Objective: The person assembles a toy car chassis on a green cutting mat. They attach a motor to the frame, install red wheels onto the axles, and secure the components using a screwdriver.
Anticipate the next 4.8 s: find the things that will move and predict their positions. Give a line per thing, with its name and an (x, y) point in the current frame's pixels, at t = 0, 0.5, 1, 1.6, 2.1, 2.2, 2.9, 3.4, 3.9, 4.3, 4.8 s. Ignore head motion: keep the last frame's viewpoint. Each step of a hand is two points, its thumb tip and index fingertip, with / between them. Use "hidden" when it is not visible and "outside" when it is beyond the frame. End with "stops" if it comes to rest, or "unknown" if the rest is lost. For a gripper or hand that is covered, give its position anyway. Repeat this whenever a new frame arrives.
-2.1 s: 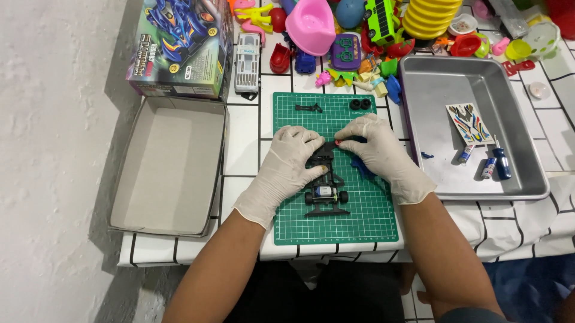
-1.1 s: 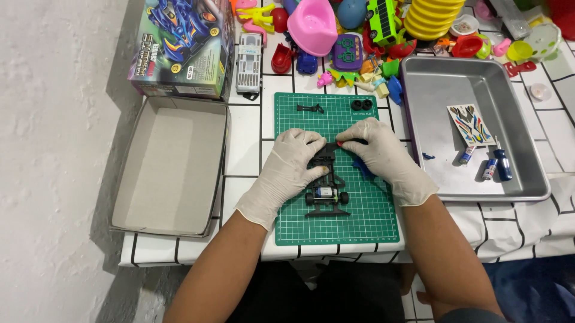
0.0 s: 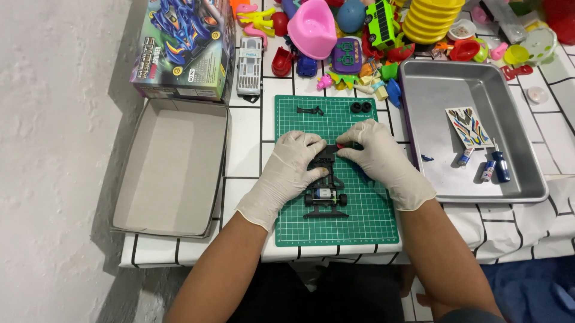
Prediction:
small red roller wheel: hidden hidden hidden (290, 147) (292, 146) (293, 145) (301, 138) (315, 132) (300, 146) stops
left hand: (329, 172)/(327, 143) (328, 173)/(326, 144) (329, 172)/(326, 143) (284, 134)/(292, 131) (294, 151)/(288, 146) (293, 151)/(289, 147) (301, 136)/(299, 126) (298, 142)/(295, 136) (292, 148)/(289, 131) (307, 160)/(293, 125) (319, 185)/(295, 121)
right hand: (340, 153)/(337, 144) (340, 154)/(342, 144) (342, 158)/(345, 147) (349, 142)/(341, 137) (348, 140)/(341, 136) (348, 140)/(342, 136) (304, 143)/(298, 133) (318, 136)/(312, 127) (302, 150)/(296, 142) stops

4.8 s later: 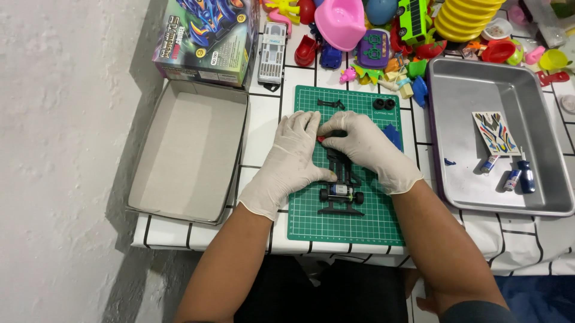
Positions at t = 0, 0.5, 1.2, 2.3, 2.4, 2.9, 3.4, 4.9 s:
left hand: (337, 180)/(318, 113) (337, 179)/(317, 112) (336, 179)/(315, 112) (337, 180)/(315, 111) (337, 180)/(315, 111) (335, 180)/(315, 111) (335, 180)/(315, 112) (312, 132)/(312, 130)
right hand: (323, 143)/(316, 135) (323, 141)/(315, 135) (321, 143)/(315, 134) (332, 144)/(330, 136) (330, 147)/(322, 134) (321, 142)/(319, 138) (337, 138)/(331, 138) (337, 132)/(336, 121)

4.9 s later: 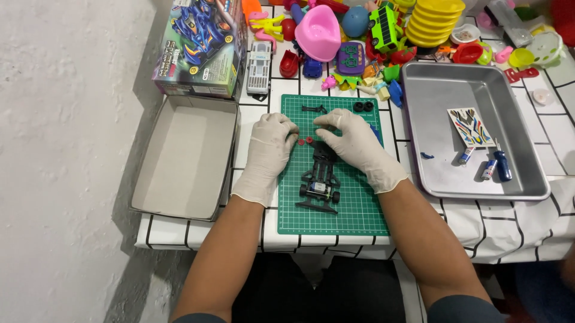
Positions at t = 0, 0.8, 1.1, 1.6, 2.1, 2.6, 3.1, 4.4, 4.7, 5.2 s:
black toy car chassis: (322, 175) (322, 175) (325, 181) (323, 177) (324, 178) (324, 178) (333, 176) stops
small red roller wheel: hidden hidden (349, 211) (339, 213) (338, 215) (348, 209) stops
small red roller wheel: (301, 142) (301, 142) (301, 142) (301, 142) (301, 142) (301, 142) hidden (341, 227) (319, 212) (311, 210)
left hand: (297, 135)/(297, 134) (338, 207)/(331, 185) (328, 218)/(319, 179) (324, 212)/(322, 184) (324, 213)/(322, 185) (325, 215)/(322, 186) (308, 161)/(304, 152) (328, 227)/(323, 213) (311, 214)/(305, 207) (312, 211)/(306, 211)
right hand: (317, 133)/(315, 123) (334, 210)/(332, 198) (348, 214)/(346, 203) (340, 218)/(336, 206) (341, 218)/(334, 207) (344, 229)/(348, 209) (367, 209)/(373, 190) (339, 232)/(342, 216) (320, 216)/(318, 208) (315, 210)/(309, 204)

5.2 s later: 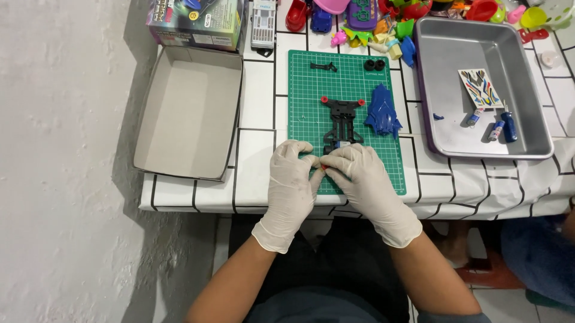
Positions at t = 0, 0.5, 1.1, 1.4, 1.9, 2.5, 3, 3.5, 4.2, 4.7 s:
left hand: (323, 170)/(316, 170) (323, 170)/(318, 169) (326, 150)/(334, 138) (326, 150)/(336, 143) (325, 149)/(338, 144) (299, 116)/(305, 108) (302, 100)/(309, 98) (316, 114)/(318, 111) (330, 93)/(333, 95) (353, 82)/(356, 84)
right hand: (327, 168)/(321, 162) (327, 172)/(324, 162) (329, 177)/(333, 163) (334, 182)/(345, 171) (330, 193)/(343, 184) (345, 178)/(344, 143) (338, 161)/(335, 133) (360, 125)/(362, 100) (351, 95)/(351, 76) (349, 87)/(354, 80)

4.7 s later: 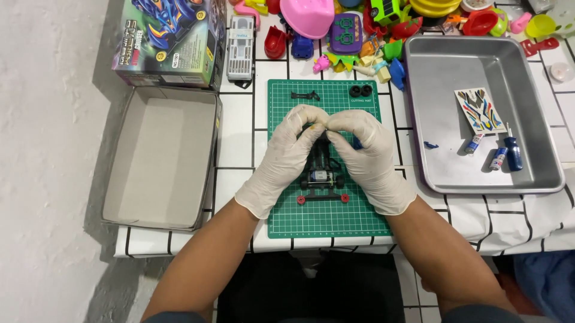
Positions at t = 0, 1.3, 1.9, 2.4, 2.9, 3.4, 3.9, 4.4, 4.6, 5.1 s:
left hand: (326, 124)/(330, 126) (335, 148)/(321, 121) stops
right hand: (324, 129)/(327, 124) (345, 124)/(346, 119) (341, 127)/(341, 122) (339, 126)/(339, 123) (340, 127)/(339, 124) (341, 125)/(339, 123) (339, 125)/(336, 123) (338, 127)/(338, 124) (339, 127)/(339, 124) (340, 124)/(338, 119)

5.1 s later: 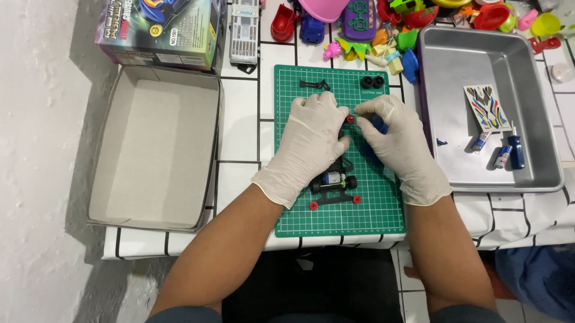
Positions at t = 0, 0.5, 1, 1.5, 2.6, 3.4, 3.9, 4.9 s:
left hand: (345, 140)/(344, 116) (346, 140)/(345, 115) (346, 141)/(343, 116) (346, 140)/(344, 111) (275, 85)/(277, 79) (323, 107)/(327, 105) (321, 104)/(324, 105) (306, 125)/(303, 118)
right hand: (354, 119)/(353, 113) (352, 120)/(352, 117) (354, 119)/(353, 114) (372, 109)/(368, 99) (293, 146)/(296, 143) (326, 108)/(329, 102) (323, 108)/(326, 104) (314, 120)/(316, 113)

